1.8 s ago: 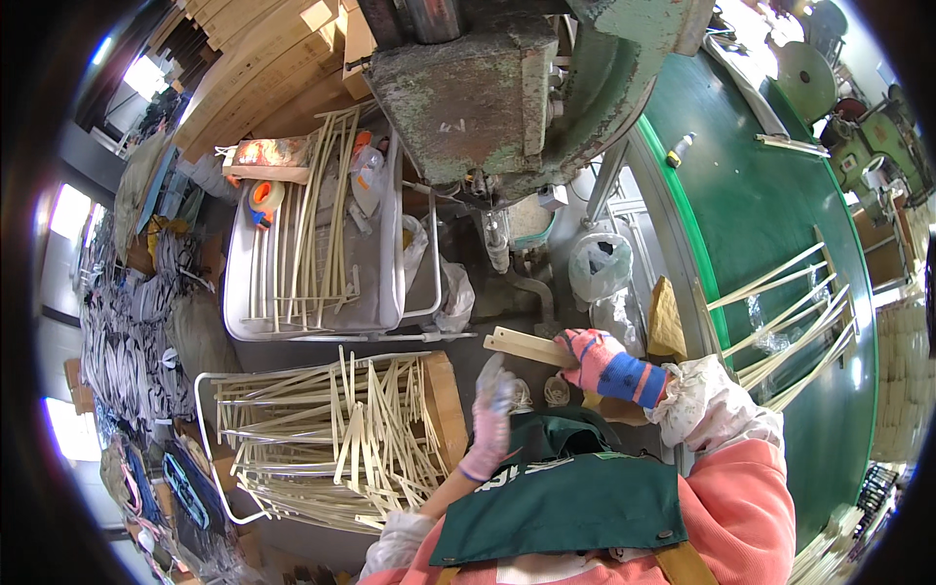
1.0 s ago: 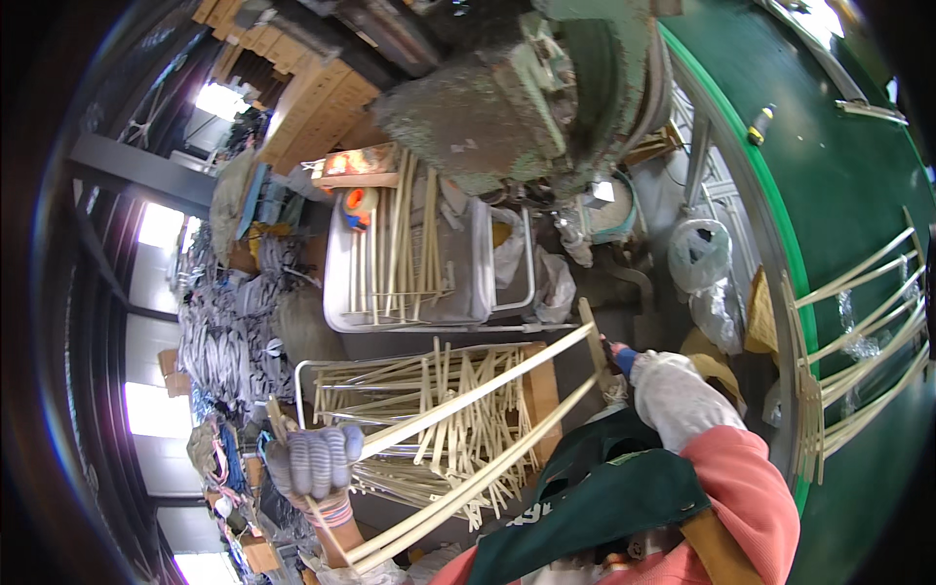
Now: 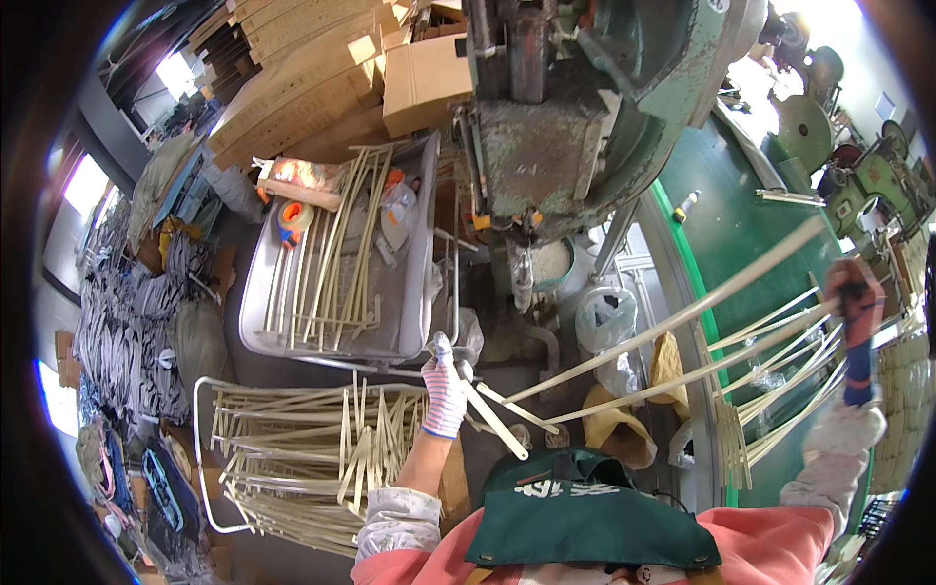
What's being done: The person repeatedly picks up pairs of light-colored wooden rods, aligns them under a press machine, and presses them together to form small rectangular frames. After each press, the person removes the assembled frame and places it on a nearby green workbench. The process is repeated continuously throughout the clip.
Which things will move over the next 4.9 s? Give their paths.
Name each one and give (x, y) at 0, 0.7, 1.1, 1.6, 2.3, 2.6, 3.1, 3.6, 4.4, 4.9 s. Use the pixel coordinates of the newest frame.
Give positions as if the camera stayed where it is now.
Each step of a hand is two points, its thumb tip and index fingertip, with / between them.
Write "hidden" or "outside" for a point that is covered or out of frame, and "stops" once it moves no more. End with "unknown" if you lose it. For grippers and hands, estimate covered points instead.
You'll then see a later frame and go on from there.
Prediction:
cream two-rod frame: (494, 417) (542, 349) (531, 347) (520, 365) (511, 350) (507, 353) (496, 347) (490, 338) (488, 325) (487, 301)
cream two-rod frame: (680, 351) (572, 303) (571, 311) (566, 307) (566, 307) (568, 301) (560, 300) (555, 307) (558, 314) (542, 296)
left hand: (442, 334)/(464, 359) (542, 270)/(544, 281) (537, 280)/(542, 289) (509, 308)/(521, 305) (513, 288)/(518, 292) (515, 286)/(521, 278) (516, 283)/(519, 274) (514, 273)/(516, 278) (519, 299)/(502, 282) (486, 303)/(484, 322)
right hand: (854, 276)/(843, 272) (592, 329)/(589, 322) (551, 281)/(555, 279) (555, 295)/(558, 294) (537, 260)/(535, 263) (527, 257)/(523, 262) (544, 297)/(535, 262) (551, 308)/(533, 268) (549, 305)/(537, 280) (558, 311)/(553, 289)

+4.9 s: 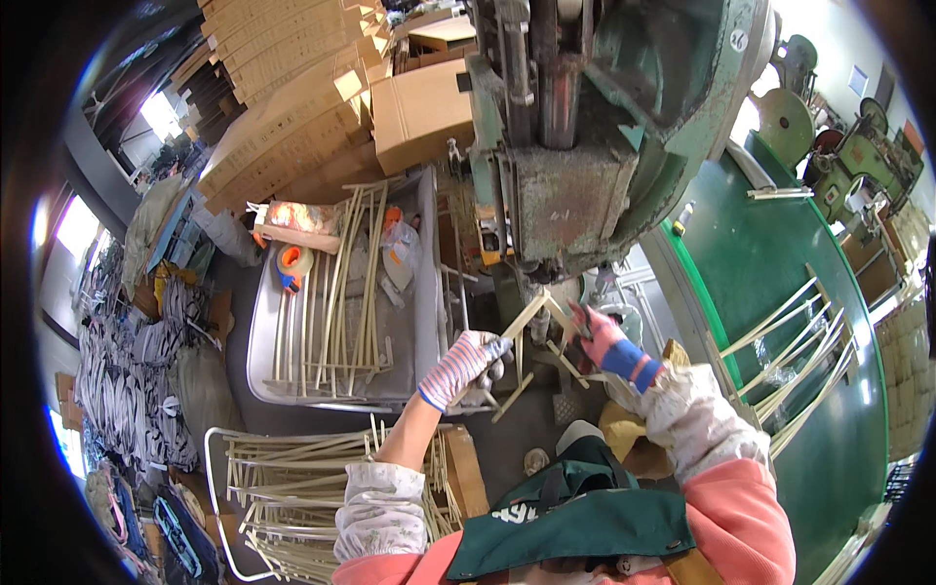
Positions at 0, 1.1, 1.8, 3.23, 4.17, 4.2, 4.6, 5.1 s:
cream two-rod frame: (509, 339) (508, 328) (435, 438) (572, 422) (541, 377) (542, 376) (539, 382) (546, 379)
cream two-rod frame: (567, 331) (581, 330) (477, 530) (610, 377) (581, 356) (582, 354) stops
left hand: (508, 341)/(508, 359) (502, 336)/(491, 342) (226, 475)/(221, 464) (559, 356)/(566, 365) (559, 316)/(559, 323) (559, 316)/(559, 324) (532, 330)/(541, 324) (536, 321)/(535, 304)
right hand: (577, 340)/(570, 319) (591, 332)/(594, 345) (652, 342)/(645, 331) (619, 370)/(619, 368) (548, 303)/(551, 301) (548, 304)/(551, 301) (554, 303)/(550, 302) (539, 298)/(534, 290)

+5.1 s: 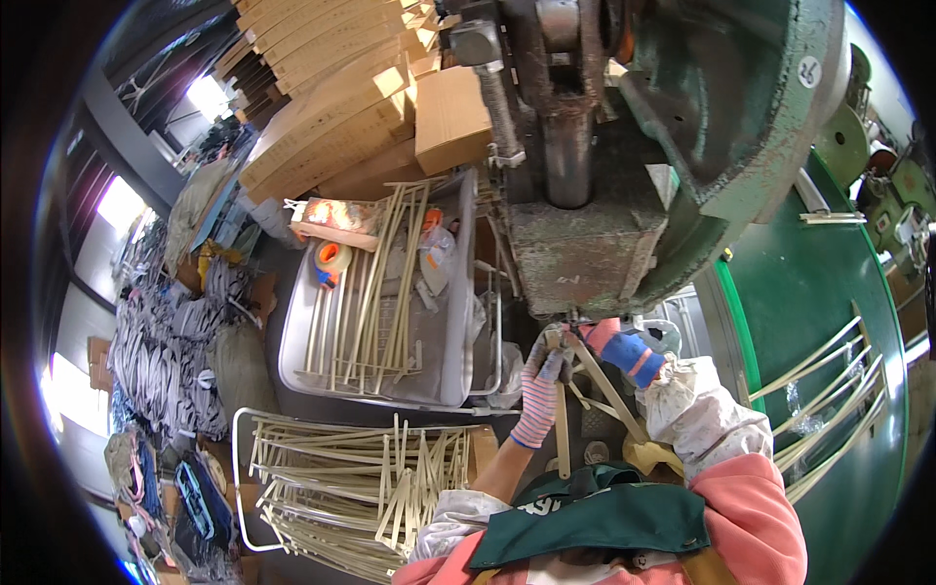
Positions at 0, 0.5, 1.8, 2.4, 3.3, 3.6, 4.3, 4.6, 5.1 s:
cream two-rod frame: (562, 412) (561, 402) (531, 400) (547, 391) (533, 375) (501, 448) (606, 583) (515, 581) (332, 520)
cream two-rod frame: (603, 386) (608, 387) (609, 388) (599, 370) (598, 367) (602, 451) outside outside (342, 534)
left hand: (559, 352)/(560, 334) (558, 345)/(563, 331) (566, 340)/(571, 343) (551, 401)/(558, 402) (521, 395)/(522, 401) (473, 465)/(467, 451) (594, 577)/(557, 566) outside (334, 523)/(328, 520)
right hand: (569, 322)/(566, 312) (572, 339)/(568, 328) (573, 349)/(575, 338) (610, 386)/(613, 383) (624, 381)/(623, 371) (644, 445)/(651, 431) (730, 520)/(737, 478) (727, 521)/(712, 491) (455, 533)/(461, 536)

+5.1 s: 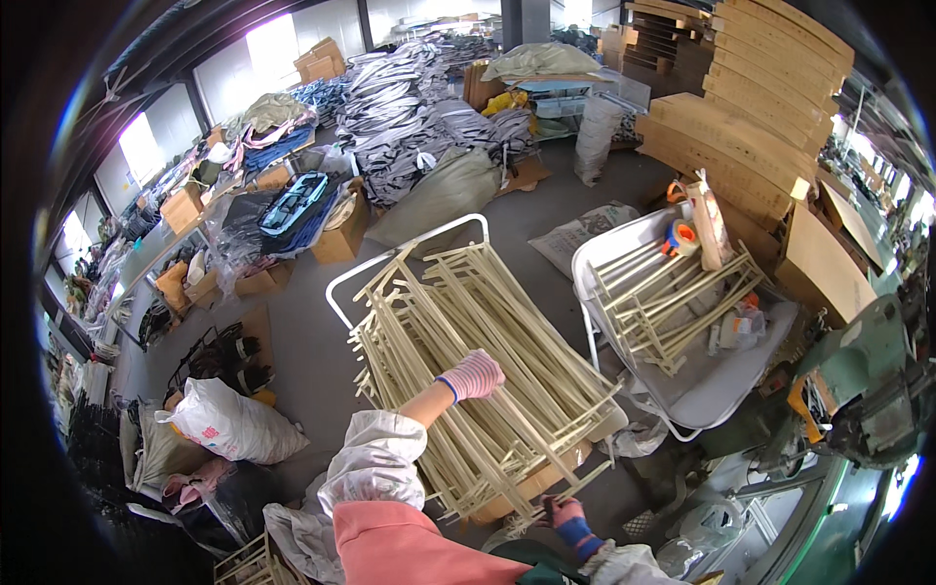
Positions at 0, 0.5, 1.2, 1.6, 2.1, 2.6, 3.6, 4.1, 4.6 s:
cream two-rod frame: (475, 402) (470, 380) hidden hidden hidden hidden hidden hidden hidden
cream two-rod frame: hidden hidden hidden hidden hidden hidden (783, 565) (768, 505) (746, 501)
cream two-rod frame: hidden hidden hidden hidden hidden hidden (781, 583) (789, 551) (764, 514)
left hand: (490, 389)/(487, 382) (466, 367)/(457, 336) (642, 395)/(625, 361) outside/(769, 584) outside unknown
right hand: (547, 499)/(543, 505) (510, 466)/(518, 473) outside outside unknown

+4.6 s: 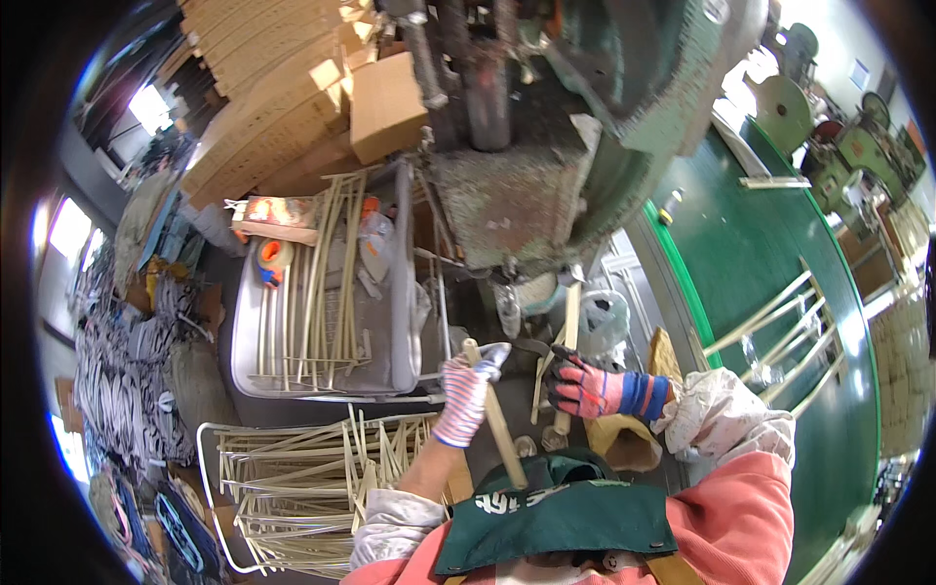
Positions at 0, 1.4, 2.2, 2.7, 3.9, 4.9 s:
cream two-rod frame: (497, 417) (547, 387) (517, 419) (427, 506) (538, 454) (488, 358)
cream two-rod frame: (565, 358) (560, 361) (533, 367) (510, 363) (510, 363) (546, 330)
left hand: (498, 350)/(501, 349) (524, 305)/(531, 312) (505, 324)/(506, 339) (289, 519)/(298, 481) (551, 442)/(567, 425) (494, 362)/(505, 379)
right hand: (571, 414)/(554, 405) (530, 297)/(525, 289) (507, 292)/(498, 285) (552, 453)/(539, 449) (523, 418)/(511, 410) (546, 334)/(547, 330)

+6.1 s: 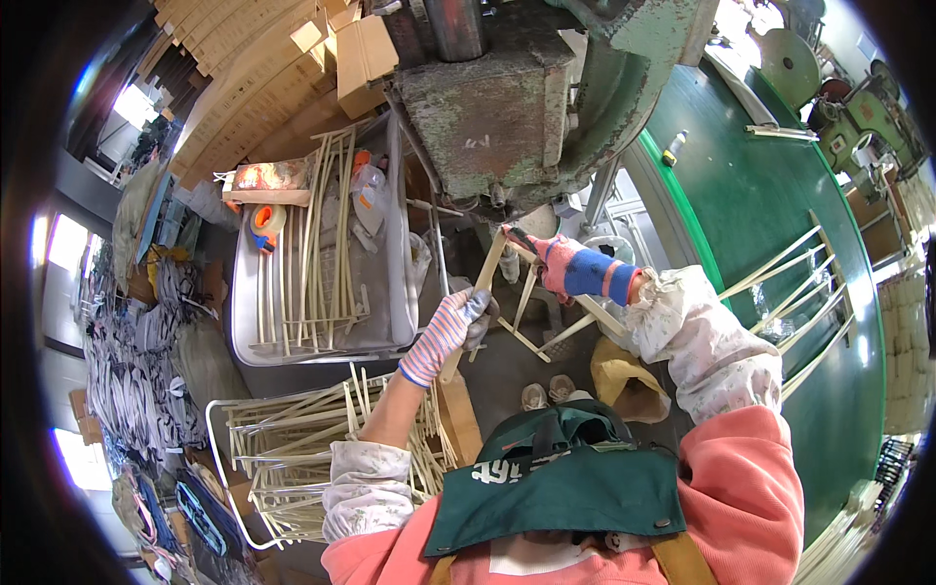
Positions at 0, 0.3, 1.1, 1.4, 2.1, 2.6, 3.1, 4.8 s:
cream two-rod frame: (480, 300) (483, 287) (478, 275) (468, 275) (403, 426) (414, 388) (607, 388) (507, 329)
cream two-rod frame: (567, 300) (553, 285) (542, 275) (537, 292) (429, 475) (456, 423) (602, 456) (559, 293)
left hand: (487, 292)/(494, 314) (484, 285)/(493, 298) (476, 281)/(481, 292) (475, 291)/(453, 288) (266, 483)/(253, 472) (206, 525)/(224, 520) (483, 480)/(482, 477) (513, 277)/(514, 263)
right hand: (546, 271)/(525, 245) (542, 275)/(523, 240) (555, 279)/(558, 291) (541, 303)/(539, 309) (581, 299)/(576, 302) (655, 290)/(633, 282) (723, 329)/(713, 332) (529, 222)/(523, 228)

